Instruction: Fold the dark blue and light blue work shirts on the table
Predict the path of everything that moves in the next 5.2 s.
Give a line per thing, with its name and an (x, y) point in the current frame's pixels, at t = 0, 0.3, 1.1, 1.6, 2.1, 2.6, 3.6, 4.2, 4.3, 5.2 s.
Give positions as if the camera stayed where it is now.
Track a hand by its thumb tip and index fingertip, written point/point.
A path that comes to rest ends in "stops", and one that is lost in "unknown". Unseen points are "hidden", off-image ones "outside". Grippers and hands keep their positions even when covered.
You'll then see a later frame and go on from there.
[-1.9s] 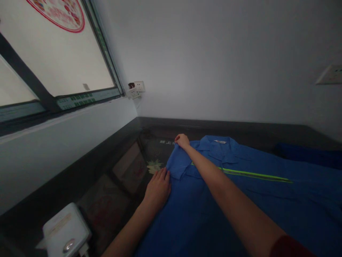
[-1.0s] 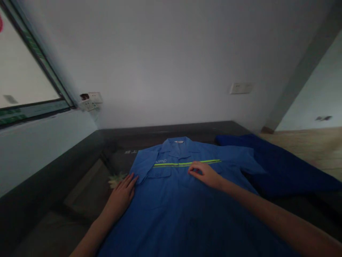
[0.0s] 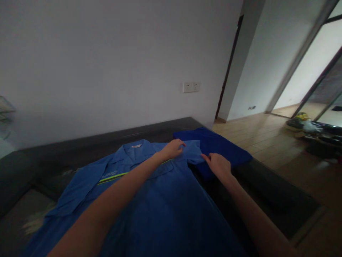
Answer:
light blue work shirt: (147, 203) (140, 188) (150, 204) (143, 206) (140, 201) (138, 203) (137, 205) (136, 203) (138, 203) (144, 208)
left hand: (181, 149)/(186, 147) (198, 143)/(198, 140) (180, 136)/(181, 133) (174, 135)/(178, 131) (161, 149)/(164, 146) (163, 151)/(163, 149) (161, 151)/(160, 151) (159, 151)/(161, 148) (162, 148)/(164, 145) (176, 150)/(173, 144)
right hand: (203, 155)/(209, 162) (199, 158)/(206, 163) (195, 153)/(199, 152) (185, 154)/(187, 151) (181, 166)/(179, 165) (182, 170)/(175, 168) (183, 168)/(179, 173) (183, 178)/(178, 178) (183, 177)/(178, 177) (185, 178)/(179, 174)

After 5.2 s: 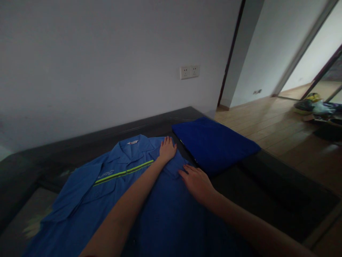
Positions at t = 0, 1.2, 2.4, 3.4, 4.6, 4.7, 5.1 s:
light blue work shirt: (144, 207) (146, 203) (140, 202) (139, 206) (143, 211) (143, 212) (135, 231)
left hand: (175, 144)/(172, 138) (171, 137)/(167, 140) (166, 139)/(167, 138) (174, 149)/(176, 142) (175, 148)/(174, 140) (173, 146)/(174, 139) (179, 151)/(183, 147)
right hand: (185, 176)/(179, 172) (185, 170)/(177, 165) (187, 169)/(180, 166) (189, 179)/(175, 173) (177, 194)/(172, 174) (177, 193)/(171, 176) (217, 212)/(208, 202)

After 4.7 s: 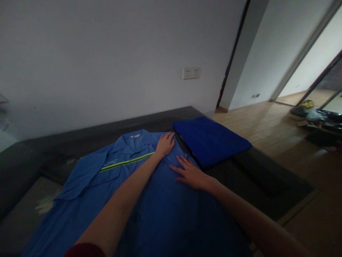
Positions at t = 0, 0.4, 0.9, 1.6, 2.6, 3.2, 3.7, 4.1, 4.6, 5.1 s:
light blue work shirt: (144, 196) (139, 207) (135, 236) (142, 213) (138, 216) (135, 215) (134, 214) (134, 210) (132, 224) (129, 222)
left hand: (174, 140)/(175, 134) (179, 144)/(183, 140) (214, 190)/(213, 189) (207, 183)/(204, 181) (152, 182)/(154, 178) (135, 197)/(131, 203) (130, 200)/(126, 205) (127, 220)/(121, 225) outside outside
right hand: (176, 180)/(171, 166) (210, 189)/(203, 183) (252, 252)/(254, 256) outside (254, 218)/(245, 218) (201, 172)/(204, 172) (203, 173)/(206, 170) (238, 198)/(241, 208) (234, 231)/(246, 238) (237, 226)/(247, 235)

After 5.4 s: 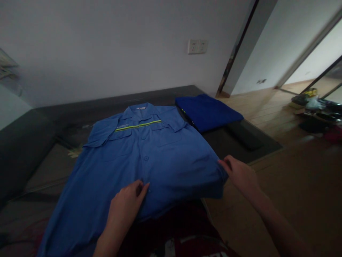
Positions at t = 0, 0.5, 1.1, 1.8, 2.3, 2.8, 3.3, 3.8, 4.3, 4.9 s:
light blue work shirt: (145, 155) (146, 155) (145, 159) (143, 160) (143, 160) (143, 158) (144, 160) (152, 161) (155, 159) (159, 156)
left hand: (147, 184)/(143, 194) (145, 201)/(141, 205) (153, 227)/(153, 225) (144, 227)/(144, 243) (51, 224)/(52, 213) (46, 230)/(52, 233) (49, 239)/(53, 248) unknown
right hand: (219, 161)/(224, 167) (229, 177)/(234, 186) (218, 190)/(219, 195) (231, 189)/(228, 191) (148, 166)/(150, 170) (90, 134)/(89, 136) (80, 135)/(90, 132) (88, 134)/(89, 131) unknown

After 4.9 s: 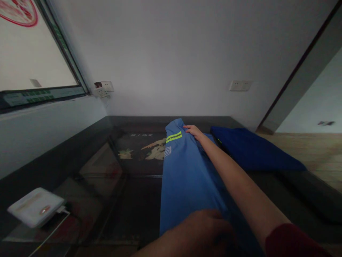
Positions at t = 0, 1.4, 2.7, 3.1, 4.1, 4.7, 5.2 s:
light blue work shirt: (190, 182) (214, 186) (204, 186) (196, 190) (196, 183) (193, 174) (193, 177)
left hand: (223, 243)/(241, 249) outside (184, 185)/(181, 184) (175, 189)/(174, 188) (167, 133)/(168, 132) (178, 126)/(175, 129) (182, 125)/(181, 127)
right hand: (186, 133)/(183, 126) (215, 143)/(211, 140) (237, 193)/(238, 194) (232, 200)/(232, 200) (208, 138)/(209, 140) stops

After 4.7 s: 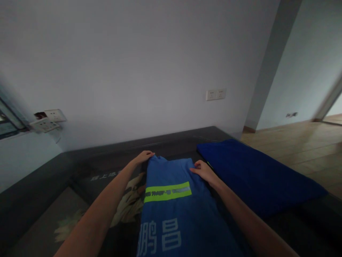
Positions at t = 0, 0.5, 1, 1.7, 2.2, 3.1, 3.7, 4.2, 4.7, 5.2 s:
light blue work shirt: (184, 232) (186, 243) (189, 245) (188, 249) (188, 248) (175, 224) (175, 229) (180, 236) stops
left hand: (156, 154)/(153, 158) (161, 151)/(159, 154) (162, 156)/(161, 157) (155, 153)/(152, 159) unknown
right hand: (191, 169)/(193, 167) (194, 171)/(194, 172) (198, 173)/(198, 174) (199, 171)/(203, 170) (196, 171)/(197, 165) (179, 163)/(181, 154) (168, 169)/(172, 161) (169, 167)/(170, 162) (178, 207)/(175, 188) (194, 203)/(189, 193)

